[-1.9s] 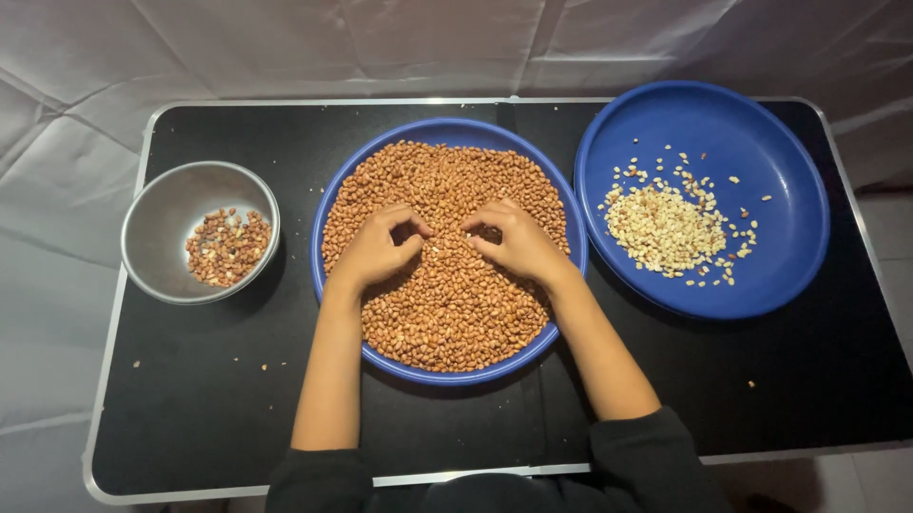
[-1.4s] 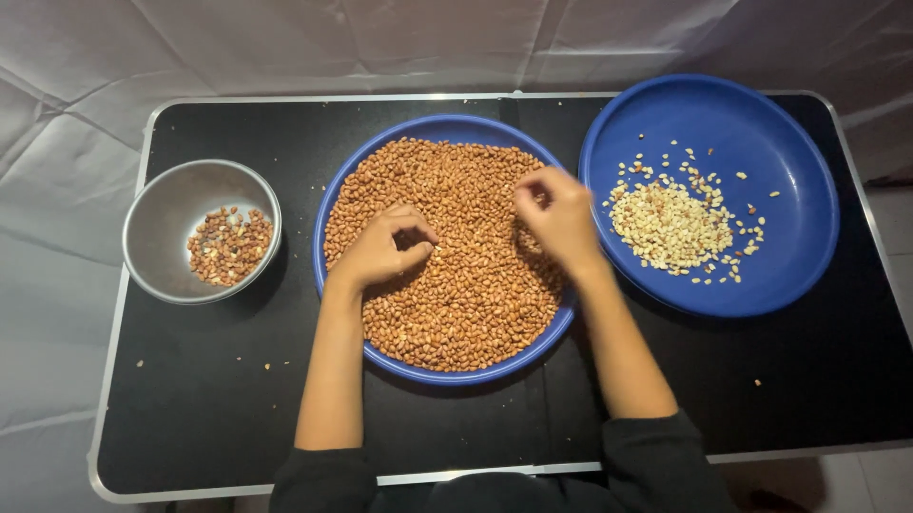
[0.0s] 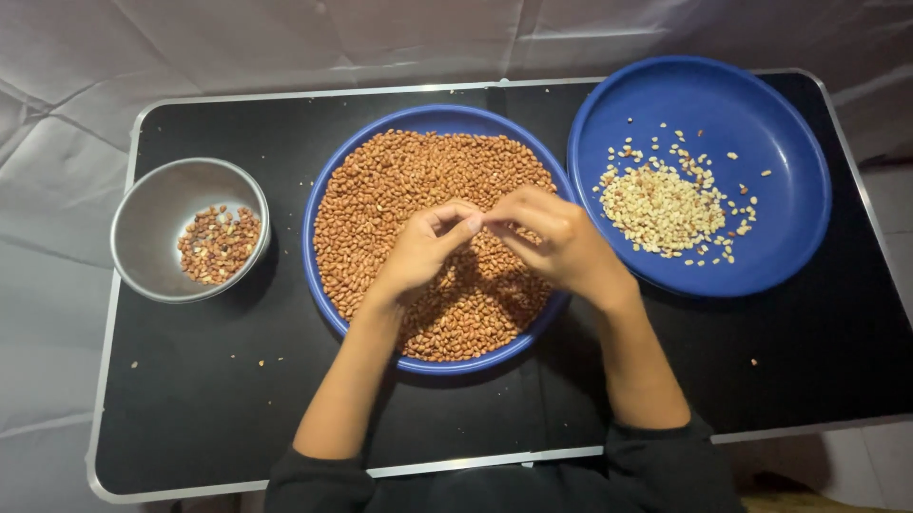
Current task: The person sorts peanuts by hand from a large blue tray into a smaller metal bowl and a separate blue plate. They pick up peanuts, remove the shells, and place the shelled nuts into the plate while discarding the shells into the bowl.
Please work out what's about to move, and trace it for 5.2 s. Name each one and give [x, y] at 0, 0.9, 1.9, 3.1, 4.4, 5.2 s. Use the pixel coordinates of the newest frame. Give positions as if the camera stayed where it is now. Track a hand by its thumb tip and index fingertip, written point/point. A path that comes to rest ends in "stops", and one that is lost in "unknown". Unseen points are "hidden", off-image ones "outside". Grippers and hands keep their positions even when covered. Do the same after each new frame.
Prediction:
left hand: [483, 224]/[489, 229] [479, 231]/[476, 225] [493, 243]/[488, 237] [441, 244]/[443, 259] [207, 243]/[205, 242] [219, 244]/[214, 244]
right hand: [490, 231]/[483, 224] [631, 173]/[636, 152] [698, 177]/[712, 151] [469, 254]/[463, 248] [419, 259]/[423, 251] [423, 261]/[421, 254]

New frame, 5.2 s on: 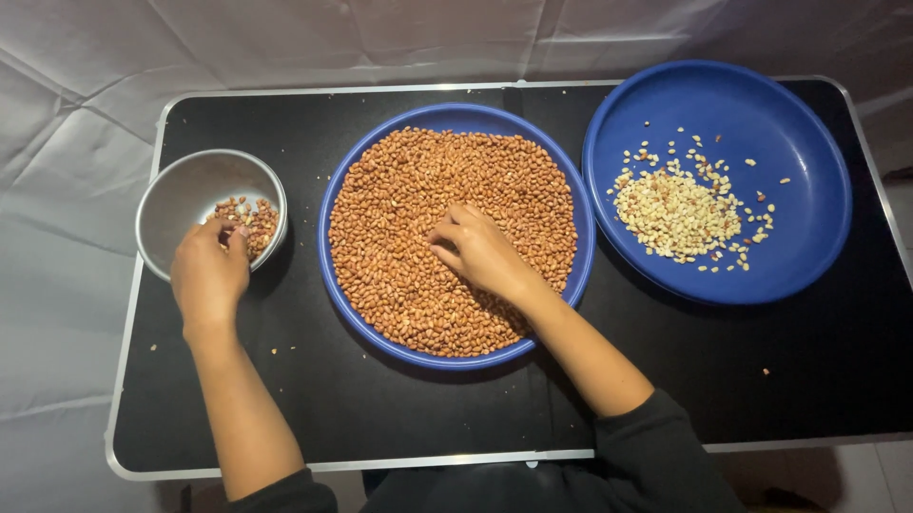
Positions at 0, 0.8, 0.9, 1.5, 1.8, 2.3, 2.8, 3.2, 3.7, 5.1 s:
pale peanut kernel: hidden [592, 156] [694, 151] [725, 156] [722, 158] [712, 158] hidden hidden hidden hidden
left hand: [238, 231]/[233, 231] [241, 232]/[209, 201] [268, 228]/[266, 214] [384, 260]/[383, 252] [383, 253]/[377, 253] [387, 204]/[387, 204] [502, 234]/[504, 229] [506, 220]/[513, 227] [418, 207]/[413, 204] [499, 229]/[495, 189]
right hand: [435, 254]/[433, 247] [597, 164]/[596, 162] [701, 158]/[700, 151] [736, 157]/[735, 155] [733, 158]/[732, 156] [722, 161]/[719, 158] [542, 233]/[534, 207] [513, 227]/[509, 218] [736, 166]/[766, 142] [506, 224]/[496, 222]

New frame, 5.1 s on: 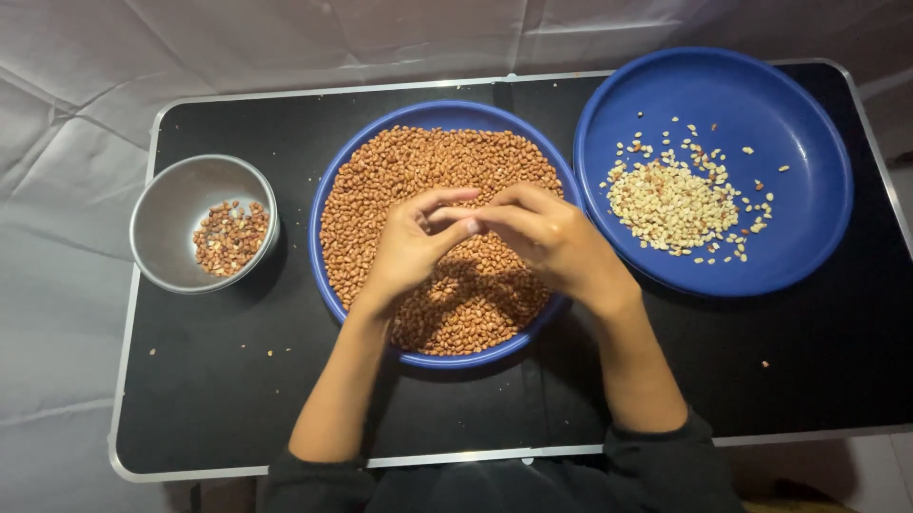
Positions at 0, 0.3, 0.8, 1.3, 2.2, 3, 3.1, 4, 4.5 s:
pale peanut kernel: [476, 217] [514, 196] hidden hidden hidden hidden hidden hidden hidden
left hand: [483, 228]/[479, 188] [507, 196]/[515, 178] [473, 258]/[466, 243] [443, 243]/[442, 217] [417, 226]/[425, 221] [458, 217]/[447, 206] [458, 211]/[443, 209] [444, 223]/[447, 215] [440, 240]/[432, 191]
right hand: [488, 224]/[478, 222] [526, 196]/[523, 193] [710, 182]/[704, 175] [483, 227]/[481, 199] [493, 225]/[488, 220] [687, 175]/[680, 173] [697, 182]/[706, 178] [513, 215]/[509, 205] [504, 210]/[502, 196]

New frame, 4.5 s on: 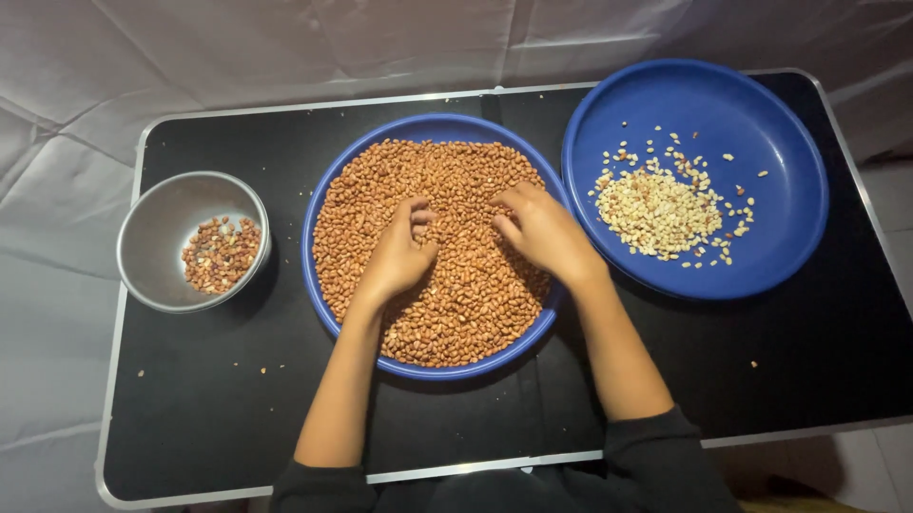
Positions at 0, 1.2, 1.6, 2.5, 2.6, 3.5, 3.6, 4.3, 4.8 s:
left hand: [434, 251]/[425, 203] [428, 204]/[443, 210] [424, 204]/[441, 212] [418, 202]/[448, 214] [424, 206]/[444, 209] [472, 227]/[480, 225] [471, 222]/[477, 227] [208, 247]/[204, 254] [342, 235]/[337, 230]
right hand: [496, 220]/[493, 207] [464, 234]/[453, 226] [455, 302]/[447, 289] [509, 217]/[507, 216] [530, 197]/[523, 195] [483, 230]/[481, 220] [477, 232]/[475, 219] [488, 192]/[489, 182] [512, 188]/[517, 183]

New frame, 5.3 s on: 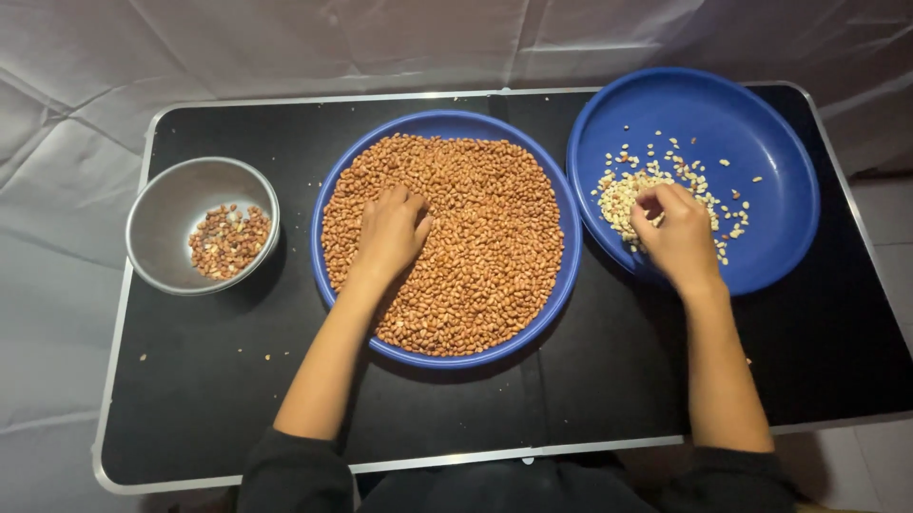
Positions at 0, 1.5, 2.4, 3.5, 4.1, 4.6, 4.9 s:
left hand: [430, 223]/[426, 213] [412, 248]/[412, 240] [316, 227]/[314, 230] [362, 267]/[352, 269] [286, 257]/[283, 250] [365, 268]/[359, 268] [363, 272]/[358, 271]
right hand: [634, 208]/[640, 205] [592, 164]/[593, 165] [634, 212]/[645, 194] [648, 216]/[662, 195] stops

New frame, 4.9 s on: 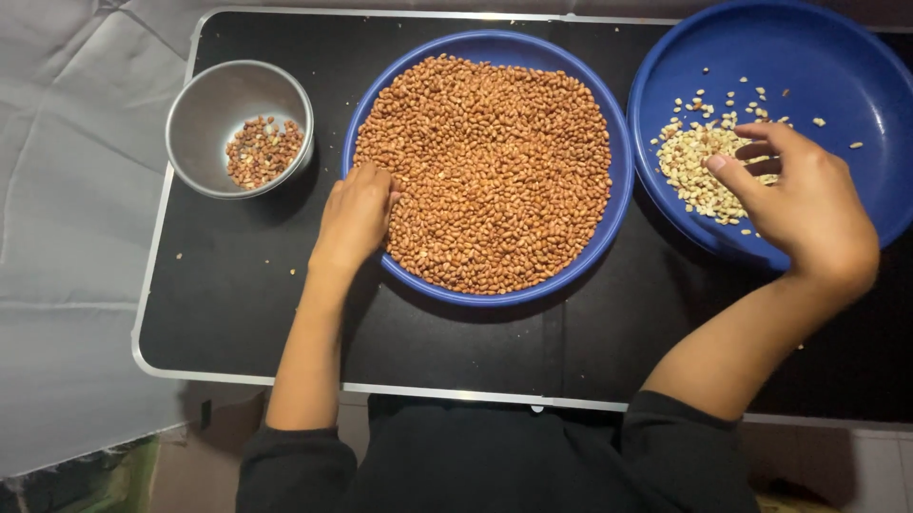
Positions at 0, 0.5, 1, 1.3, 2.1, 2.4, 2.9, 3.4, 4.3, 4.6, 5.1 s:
left hand: [394, 196]/[389, 195] [317, 142]/[313, 131] [442, 158]/[442, 148] [483, 154]/[477, 134] [477, 153]/[478, 148] [480, 154]/[477, 158] [480, 135]/[481, 117] [489, 173]/[487, 163] [482, 149]/[485, 147] [483, 144]/[487, 139] [494, 126]/[494, 148]
right hand: [714, 161]/[734, 139] [719, 159]/[740, 137] [721, 150]/[741, 124] [613, 130]/[613, 115] [524, 161]/[523, 155] [571, 126]/[568, 120] [673, 114]/[683, 93] [584, 130]/[566, 103] [561, 147]/[560, 144] [545, 133]/[540, 124] [496, 142]/[489, 122]

